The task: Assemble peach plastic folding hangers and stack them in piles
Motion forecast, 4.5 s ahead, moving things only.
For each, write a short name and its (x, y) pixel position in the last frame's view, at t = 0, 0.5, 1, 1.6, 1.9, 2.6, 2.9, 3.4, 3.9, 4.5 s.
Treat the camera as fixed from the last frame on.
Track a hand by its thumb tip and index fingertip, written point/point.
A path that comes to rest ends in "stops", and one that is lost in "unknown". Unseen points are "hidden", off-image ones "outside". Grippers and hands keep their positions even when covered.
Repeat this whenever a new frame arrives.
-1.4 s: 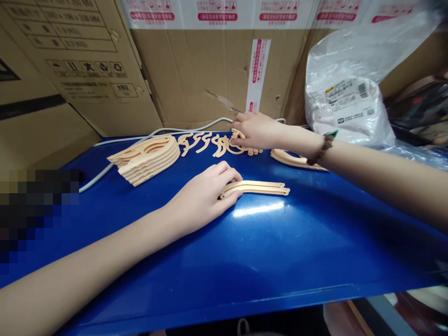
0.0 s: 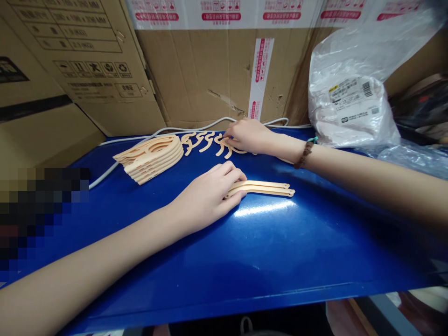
small peach hooked clip piece: (229, 149) (230, 152) (230, 155) (229, 155) (228, 155) (249, 147) (268, 190) (267, 192) (267, 200) (264, 206)
small peach hooked clip piece: (221, 147) (221, 147) (221, 147) (221, 147) (221, 147) (221, 147) (221, 147) (221, 147) (221, 147) (226, 134)
left hand: (246, 192)/(246, 187) (246, 191)/(246, 187) (247, 192)/(246, 186) (247, 191)/(246, 186) (246, 192)/(246, 187) (251, 191)/(244, 184) (244, 168)/(242, 163) (252, 176)/(247, 177) (228, 162)/(227, 157) (220, 143)/(220, 150)
right hand: (228, 139)/(228, 139) (224, 145)/(227, 146) (223, 144)/(228, 146) (224, 150)/(226, 150) (225, 144)/(222, 146) (245, 141)/(240, 133) (271, 194)/(263, 187) (268, 199)/(260, 193) (267, 200)/(261, 187) (267, 207)/(257, 208)

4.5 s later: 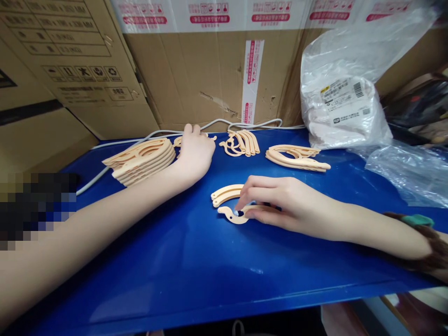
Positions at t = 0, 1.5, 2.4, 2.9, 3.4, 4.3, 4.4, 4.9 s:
small peach hooked clip piece: (245, 213) (275, 169) (248, 191) (243, 183) (244, 178) stops
small peach hooked clip piece: (213, 139) (242, 169) (240, 185) (243, 176) stops
large peach hanger hook: (235, 139) (235, 139) (235, 139) (235, 139) (235, 139) (227, 144) stops
left hand: (208, 147)/(209, 153) (240, 184)/(236, 194) (259, 204)/(236, 197) (242, 194)/(230, 192) (226, 179)/(230, 181) (223, 181)/(224, 183) stops
right hand: (248, 214)/(240, 215) (274, 168)/(245, 146) (254, 170)/(262, 169) (253, 171)/(253, 169) (248, 161)/(255, 158) (224, 141)/(225, 139) (223, 140)/(226, 142) (226, 140)/(224, 144)

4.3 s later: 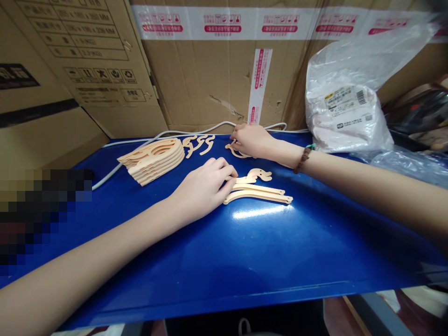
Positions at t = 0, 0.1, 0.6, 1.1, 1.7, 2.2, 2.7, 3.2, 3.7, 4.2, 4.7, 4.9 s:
large peach hanger hook: (236, 145) (235, 145) (236, 148) (237, 146) (245, 116) (271, 164) (274, 169) (277, 164) stops
left hand: (236, 179)/(236, 181) (235, 179)/(235, 181) (235, 180)/(235, 182) (236, 180)/(235, 182) (236, 180)/(236, 182) (242, 179)/(239, 184) (252, 194)/(246, 193) (250, 195)/(243, 196) (254, 199)/(246, 198) (254, 194)/(244, 194) (251, 185)/(249, 188) (255, 201)/(245, 193)
right hand: (234, 142)/(234, 140) (233, 141)/(235, 143) (235, 141)/(233, 145) (232, 139)/(236, 147) (254, 119)/(254, 119) (261, 165)/(269, 168) (266, 165)/(270, 168) (268, 160)/(271, 163) (271, 166)/(269, 158) stops

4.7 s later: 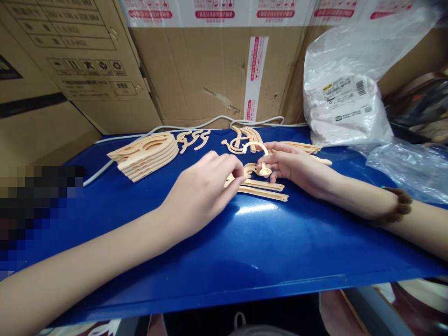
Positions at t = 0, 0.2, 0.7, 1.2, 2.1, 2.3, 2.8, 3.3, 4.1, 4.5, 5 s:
peach curved hanger arm: (253, 191) (254, 194) (270, 175) (227, 145) (230, 179) (236, 177) (238, 187) (245, 188) (251, 185) (251, 186) (253, 191)
left hand: (241, 179)/(239, 182) (246, 196)/(236, 188) (246, 173)/(243, 177) (221, 124)/(221, 137) (239, 189)/(227, 176) (239, 184)/(233, 179) (238, 190)/(240, 186) (245, 192)/(249, 182) (248, 189)/(252, 179) (249, 192)/(254, 179) (246, 194)/(254, 185)
right hand: (261, 159)/(258, 151) (263, 160)/(259, 150) (261, 161)/(258, 151) (261, 162)/(258, 151) (258, 167)/(256, 156) (258, 167)/(260, 160) (257, 169)/(258, 162) (261, 166)/(259, 164) (262, 167)/(257, 162) (262, 168)/(257, 164) (258, 172)/(258, 163)

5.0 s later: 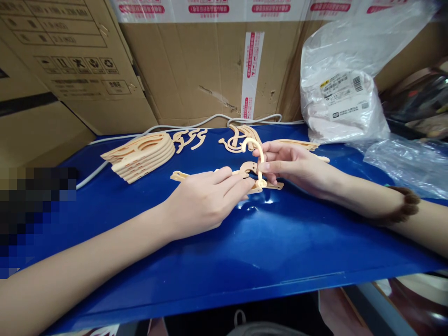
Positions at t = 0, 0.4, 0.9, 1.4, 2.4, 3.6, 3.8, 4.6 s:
peach curved hanger arm: (251, 190) (251, 192) (248, 189) (250, 188) (245, 183) (241, 186) (239, 185) (220, 176)
large peach hanger hook: (260, 157) (266, 157) (268, 157) (268, 157) (273, 152) (272, 158) (272, 159) (255, 146)
left hand: (243, 194)/(251, 184) (244, 194)/(250, 185) (247, 194)/(247, 186) (247, 192)/(251, 179) (247, 188)/(245, 175) (244, 190)/(245, 181) (247, 190)/(237, 186) (236, 172)/(228, 176)
right hand: (255, 170)/(254, 162) (259, 172)/(265, 161) (259, 168)/(248, 147) (261, 168)/(245, 143) (262, 165)/(250, 136) (260, 172)/(248, 145) (259, 174)/(247, 145) (255, 171)/(248, 155)

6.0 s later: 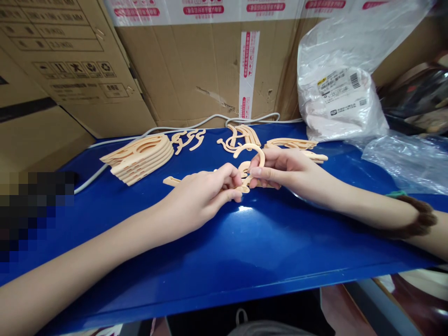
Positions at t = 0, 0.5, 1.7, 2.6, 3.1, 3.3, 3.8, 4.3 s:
peach curved hanger arm: (175, 183) (178, 184) (224, 185) (233, 183) (241, 183) stops
left hand: (240, 190)/(239, 191) (241, 193)/(240, 196) (237, 186)/(230, 187) (240, 188)/(229, 199) (245, 191)/(239, 198) (246, 191)/(240, 198) (243, 190)/(239, 193) (240, 191)/(242, 186)
right hand: (247, 172)/(254, 179) (251, 170)/(243, 164) (255, 166)/(253, 158) (254, 170)/(244, 150) (257, 170)/(248, 157) (258, 170)/(246, 155) (257, 171)/(246, 155) (253, 173)/(247, 156)

